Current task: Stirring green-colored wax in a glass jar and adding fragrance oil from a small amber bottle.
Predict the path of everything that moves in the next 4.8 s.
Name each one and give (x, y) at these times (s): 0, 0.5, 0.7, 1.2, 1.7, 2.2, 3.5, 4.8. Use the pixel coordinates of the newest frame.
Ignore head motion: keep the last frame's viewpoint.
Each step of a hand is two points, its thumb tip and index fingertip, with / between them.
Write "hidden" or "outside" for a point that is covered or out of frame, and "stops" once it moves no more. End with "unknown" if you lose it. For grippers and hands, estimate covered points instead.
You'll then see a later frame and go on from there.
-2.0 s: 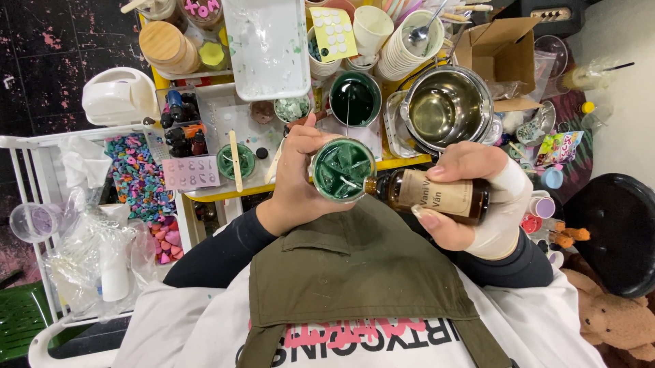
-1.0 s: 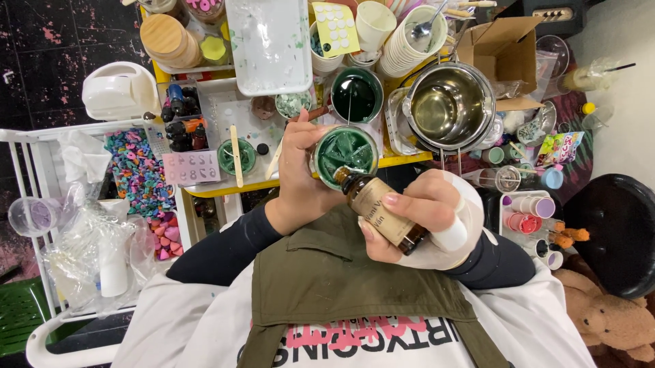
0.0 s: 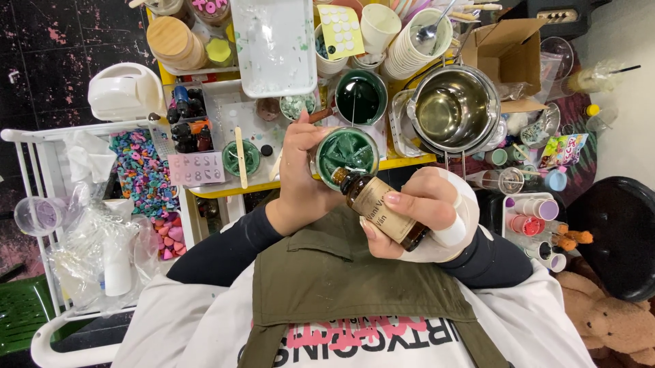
glass jar of green wax: (347, 158) (344, 163) (344, 172) (348, 177) (344, 172) (342, 171) (341, 169) (345, 161)
amber fragrance oil bottle: (383, 210) (448, 185) (432, 175) (417, 178) (447, 188) (425, 197) (426, 209) (384, 221)
left hand: (361, 175)/(327, 135) (365, 180)/(324, 140) (364, 190)/(328, 146) (365, 195)/(335, 152) (360, 191)/(326, 150) (360, 189)/(325, 147) (359, 190)/(324, 146) (364, 173)/(322, 139)
right hand: (366, 219)/(391, 196) (449, 199)/(466, 173) (438, 186)/(455, 162) (403, 195)/(428, 161) (440, 196)/(466, 171) (418, 208)/(448, 179) (411, 219)/(438, 191) (366, 227)/(392, 206)

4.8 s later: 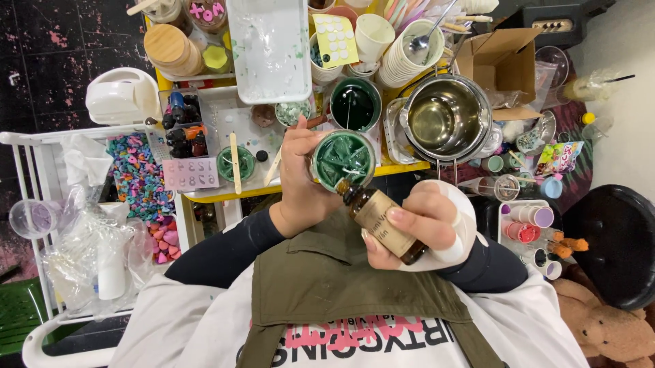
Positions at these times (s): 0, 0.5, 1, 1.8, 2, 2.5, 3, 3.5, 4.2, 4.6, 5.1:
glass jar of green wax: (343, 162) (348, 159) (339, 160) (279, 147) (289, 147) (271, 141) (244, 146) (253, 146) (321, 176) (353, 169) (356, 174)
amber fragrance oil bottle: (383, 222) (385, 210) (461, 175) (383, 160) (381, 159) (377, 154) (375, 138) (360, 137) stops
left hand: (362, 174)/(320, 140) (365, 178)/(326, 139) (365, 174)/(322, 135) (317, 147)/(258, 129) (322, 153)/(267, 133) (305, 151)/(248, 127) (285, 153)/(222, 133) (291, 153)/(231, 132) (343, 193)/(303, 152) (368, 190)/(337, 141) (371, 190)/(337, 147)
right hand: (364, 228)/(390, 206) (366, 222)/(397, 203) (483, 201)/(463, 167) (360, 182)/(374, 156) (360, 177)/(375, 155) (359, 167)/(372, 151) (358, 152)/(374, 134) (363, 164)/(386, 147) (364, 171)/(363, 141) (394, 227)/(418, 231) (355, 229)/(378, 221)

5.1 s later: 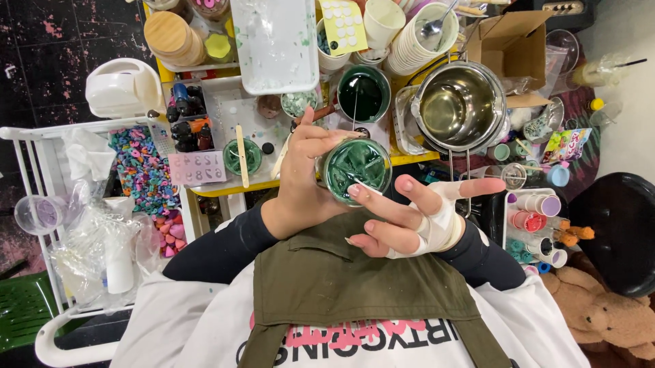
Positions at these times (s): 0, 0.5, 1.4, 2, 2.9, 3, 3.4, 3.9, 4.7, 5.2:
glass jar of green wax: (357, 172) (355, 171) (354, 172) (355, 174) (352, 176) (352, 176) (354, 181) (355, 191) (358, 196) (352, 175)
left hand: (373, 188)/(338, 145) (371, 185)/(334, 145) (371, 186)/(336, 145) (372, 191)/(335, 147) (371, 193)/(336, 148) (370, 194)/(337, 149) (370, 201)/(336, 154) (369, 215)/(342, 161) (371, 221)/(347, 167) (370, 189)/(333, 149)
right hand: (357, 227)/(380, 221) (355, 225)/(374, 216) (355, 226)/(372, 216) (382, 229)/(404, 219) (383, 219)/(404, 204) (380, 220)/(403, 203) (396, 234)/(421, 209) (415, 243)/(399, 203) (442, 242)/(407, 202) (382, 252)/(399, 194)

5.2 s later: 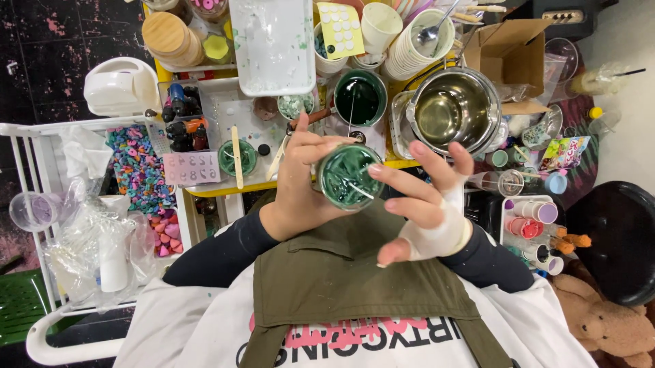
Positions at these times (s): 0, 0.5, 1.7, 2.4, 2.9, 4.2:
glass jar of green wax: (351, 177) (347, 174) (352, 181) (354, 184) (342, 174) (296, 161)
left hand: (369, 191)/(333, 151) (369, 188)/(328, 148) (369, 197)/(334, 154) (370, 199)/(334, 157) (362, 190)/(323, 151) (325, 173)/(281, 143)
right hand: (380, 254)/(397, 196) (372, 238)/(396, 198) (355, 230)/(380, 190) (366, 231)/(387, 182) (471, 185)/(428, 120) (350, 158)/(375, 121)

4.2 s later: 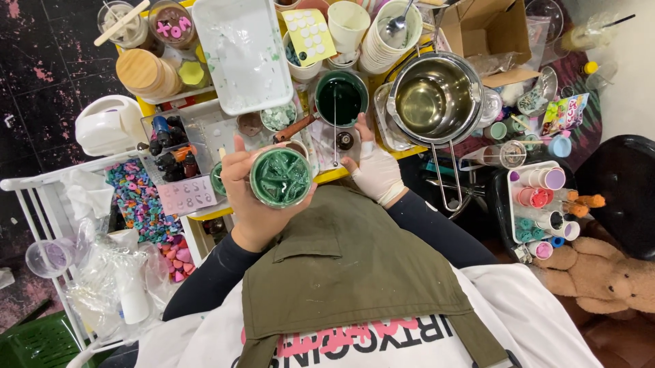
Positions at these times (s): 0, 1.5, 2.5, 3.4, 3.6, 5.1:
glass jar of green wax: (280, 177) (282, 177) (298, 158) (323, 175) (318, 174) (325, 180)
left hand: (312, 183)/(261, 163) (313, 181)/(262, 160) (297, 204)/(323, 124) (330, 208)/(335, 145) (327, 196)/(321, 148) (335, 199)/(328, 152)
right hand: (340, 160)/(360, 119) (346, 158)/(359, 128) (350, 140)/(279, 138) (321, 137)/(289, 129) (359, 137)/(334, 132) (328, 190)/(326, 182)

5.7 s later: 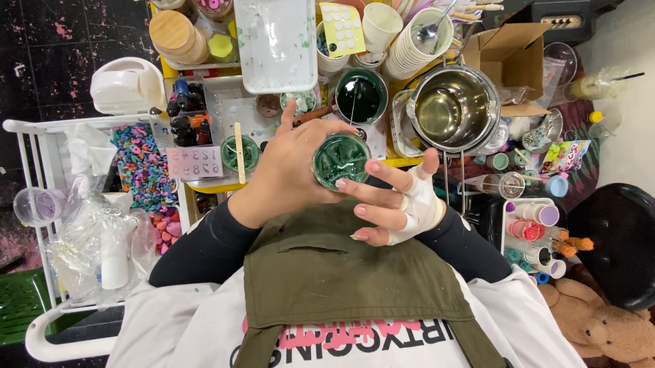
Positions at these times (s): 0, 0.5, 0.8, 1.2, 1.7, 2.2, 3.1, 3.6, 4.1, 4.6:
glass jar of green wax: (342, 162) (348, 171) (348, 173) (347, 173) (348, 174) (348, 173) (305, 147) stops
left hand: (349, 188)/(349, 136) (352, 198)/(358, 142) (350, 199)/(355, 143) (351, 198)/(356, 142) (352, 199)/(356, 143) (352, 200)/(356, 144) (323, 171)/(309, 120) (316, 171)/(302, 122) stops
right hand: (354, 229)/(363, 204) (352, 228)/(357, 200) (350, 228)/(358, 198) (386, 228)/(396, 189) (358, 225)/(362, 194) (372, 227)/(380, 193) (406, 170)/(391, 148) (372, 146)/(379, 125) (379, 153)/(381, 143) (380, 148)/(372, 140)

